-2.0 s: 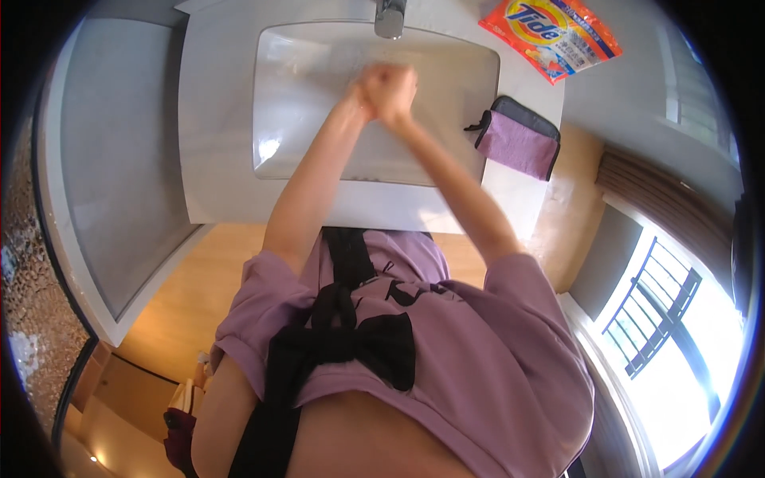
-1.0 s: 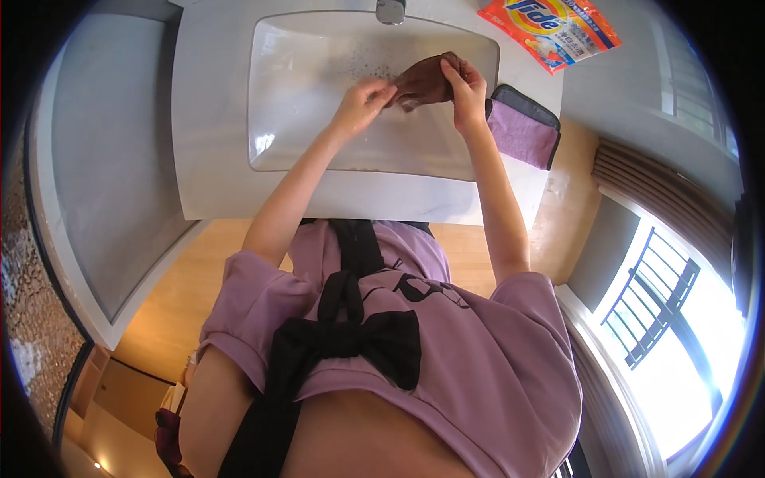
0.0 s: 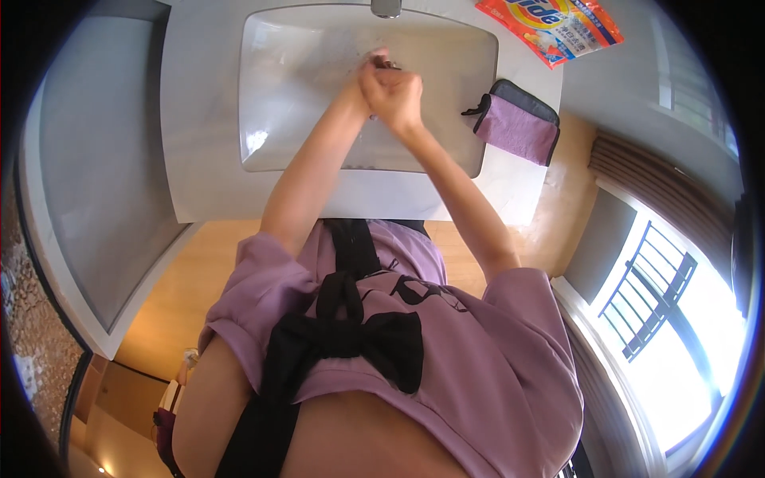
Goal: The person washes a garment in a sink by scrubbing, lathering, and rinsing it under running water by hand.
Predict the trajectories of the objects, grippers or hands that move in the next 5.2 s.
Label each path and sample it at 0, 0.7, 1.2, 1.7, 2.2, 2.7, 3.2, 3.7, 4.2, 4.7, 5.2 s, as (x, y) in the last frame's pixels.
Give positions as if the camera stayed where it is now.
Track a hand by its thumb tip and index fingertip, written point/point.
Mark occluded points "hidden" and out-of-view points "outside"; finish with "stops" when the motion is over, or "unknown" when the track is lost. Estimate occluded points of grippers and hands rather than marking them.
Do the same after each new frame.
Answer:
small brown garment: (384, 65) (408, 95) (435, 77) (385, 85) (386, 114) (375, 118) (378, 97) (379, 97) (364, 89) (380, 107) (382, 73)
left hand: (393, 51)/(391, 68) (413, 69)/(415, 89) (389, 111)/(378, 110) (366, 68)/(381, 78) (375, 78)/(391, 88) (379, 73)/(389, 89) (375, 67)/(384, 80) (354, 73)/(364, 85) (360, 76)/(373, 87) (382, 87)/(391, 98) (344, 69)/(352, 69)
right hand: (377, 62)/(385, 79) (423, 54)/(418, 72) (515, 45)/(490, 50) (374, 86)/(377, 90) (386, 77)/(385, 86) (385, 63)/(387, 73) (395, 51)/(387, 59) (405, 68)/(397, 82) (358, 77)/(365, 86) (384, 57)/(390, 69) (414, 49)/(409, 54)

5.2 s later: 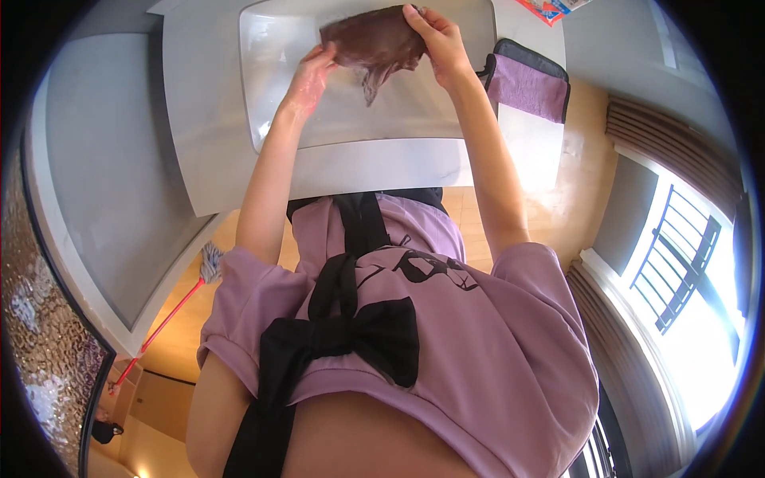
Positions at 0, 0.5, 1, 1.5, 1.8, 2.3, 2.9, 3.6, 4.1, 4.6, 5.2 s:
small brown garment: (375, 44) (360, 60) (361, 52) (374, 93) (384, 83) (369, 87) (380, 93) (374, 80) (385, 80) (388, 58) (358, 67)
left hand: (337, 46)/(346, 46) (351, 45)/(368, 53) (370, 54)/(378, 60) (353, 57)/(366, 69) (379, 107)/(375, 92) (352, 62)/(372, 73) (370, 60)/(385, 66) (376, 52)/(380, 62) (375, 70)/(375, 59) (365, 73)/(368, 73) (367, 57)/(376, 63)
right hand: (402, 15)/(399, 22) (343, 68)/(358, 77) (364, 57)/(370, 71) (369, 84)/(371, 59) (388, 63)/(380, 69) (389, 74)/(395, 89) (365, 68)/(369, 68) (369, 51)/(375, 57) (386, 67)/(377, 57) (404, 26)/(397, 44) (354, 84)/(369, 86)

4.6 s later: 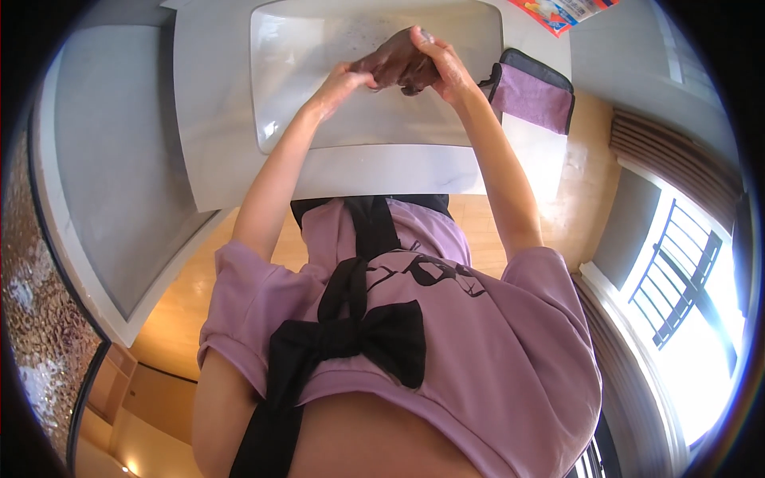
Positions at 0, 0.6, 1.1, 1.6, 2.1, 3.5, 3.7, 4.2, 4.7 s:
small brown garment: (397, 63) (367, 71) (382, 106) (390, 84) (406, 54) (382, 101) (353, 88) (383, 75) (384, 79)
left hand: (373, 77)/(377, 77) (377, 62)/(384, 68) (376, 53)/(394, 59) (385, 57)/(397, 69) (377, 94)/(371, 94) (370, 64)/(382, 76) (372, 63)/(383, 74) (353, 68)/(364, 73) (368, 92)/(359, 82)
right hand: (414, 32)/(406, 50) (362, 87)/(377, 90) (361, 70)/(367, 66) (379, 41)/(385, 50) (450, 1)/(436, 7) (366, 53)/(369, 56) (355, 58)/(360, 60) (402, 33)/(388, 48) (378, 69)/(384, 73)

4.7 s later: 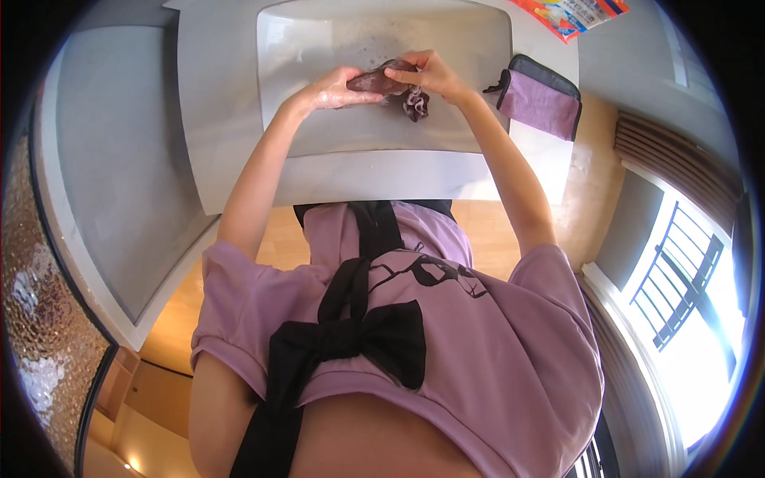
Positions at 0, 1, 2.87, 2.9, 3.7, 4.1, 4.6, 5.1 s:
small brown garment: (392, 84) (361, 78) (382, 69) (382, 68) (387, 97) (378, 80) (383, 92) (389, 102)
left hand: (376, 98)/(367, 86) (357, 64)/(379, 68) (387, 91)/(374, 71) (385, 94)/(373, 82) (375, 71)/(387, 76) (389, 71)/(398, 79) (380, 69)/(395, 75) (395, 75)/(403, 85)
right hand: (387, 74)/(392, 77) (352, 88)/(362, 90) (379, 60)/(383, 61) (378, 55)/(381, 58) (383, 77)/(387, 88) (372, 76)/(384, 88) (381, 74)/(388, 88) (395, 67)/(397, 79)

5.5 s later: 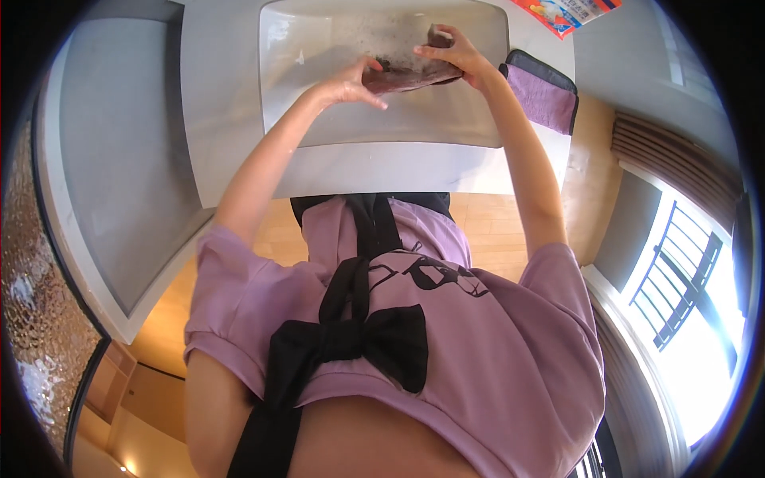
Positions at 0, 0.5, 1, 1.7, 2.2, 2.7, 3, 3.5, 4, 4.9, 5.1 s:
small brown garment: (410, 73) (399, 76) (357, 60) (402, 76) (388, 79) (426, 66) (410, 70) (400, 67) (385, 78) (395, 96) (386, 88)
left hand: (390, 87)/(383, 72) (376, 68)/(373, 74) (358, 51)/(382, 56) (389, 50)/(407, 56) (383, 52)/(398, 63) (412, 99)/(404, 82) (390, 69)/(393, 63) (376, 60)/(381, 71) (369, 59)/(393, 62) (392, 65)/(405, 71) (385, 68)/(393, 77)
right hand: (419, 51)/(428, 36) (411, 71)/(416, 76) (360, 65)/(373, 74) (394, 45)/(397, 54) (390, 53)/(392, 61) (445, 26)/(440, 43) (435, 30)/(424, 48) (438, 34)/(431, 38) (371, 67)/(372, 60) (394, 53)/(394, 49) (400, 55)/(401, 39)

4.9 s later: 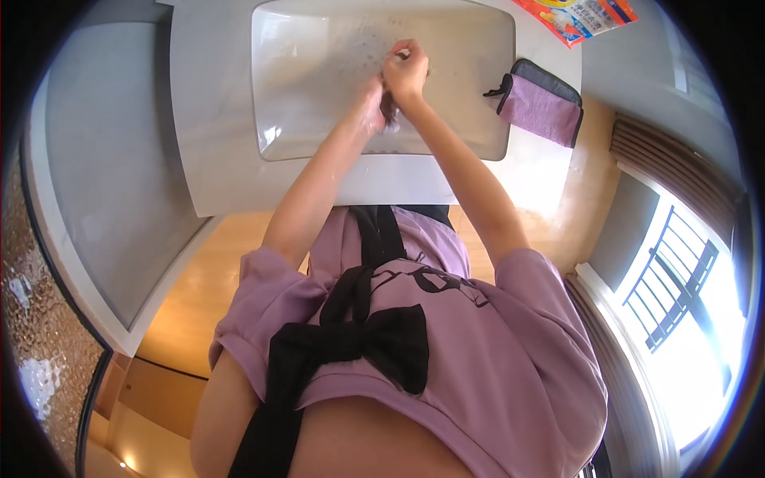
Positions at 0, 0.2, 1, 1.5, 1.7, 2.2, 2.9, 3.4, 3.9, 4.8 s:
small brown garment: (390, 103) (380, 94) (372, 72) (373, 89) (375, 74) (369, 64) (388, 80) (392, 75) (380, 85) (383, 105)
left hand: (387, 70)/(401, 77) (379, 74)/(387, 83) (354, 75)/(353, 74) (360, 60)/(374, 74) (355, 64)/(377, 71) (367, 59)/(384, 69) (379, 77)/(378, 63) (380, 107)/(373, 95) (357, 67)/(376, 75) (374, 66)/(385, 75)
right hand: (389, 57)/(389, 53) (395, 59)/(396, 42) (404, 57)/(403, 62) (358, 54)/(365, 65) (339, 67)/(349, 72) (360, 65)/(370, 71) (413, 55)/(396, 64) (415, 44)/(402, 54) (418, 51)/(414, 66) (373, 68)/(384, 78)

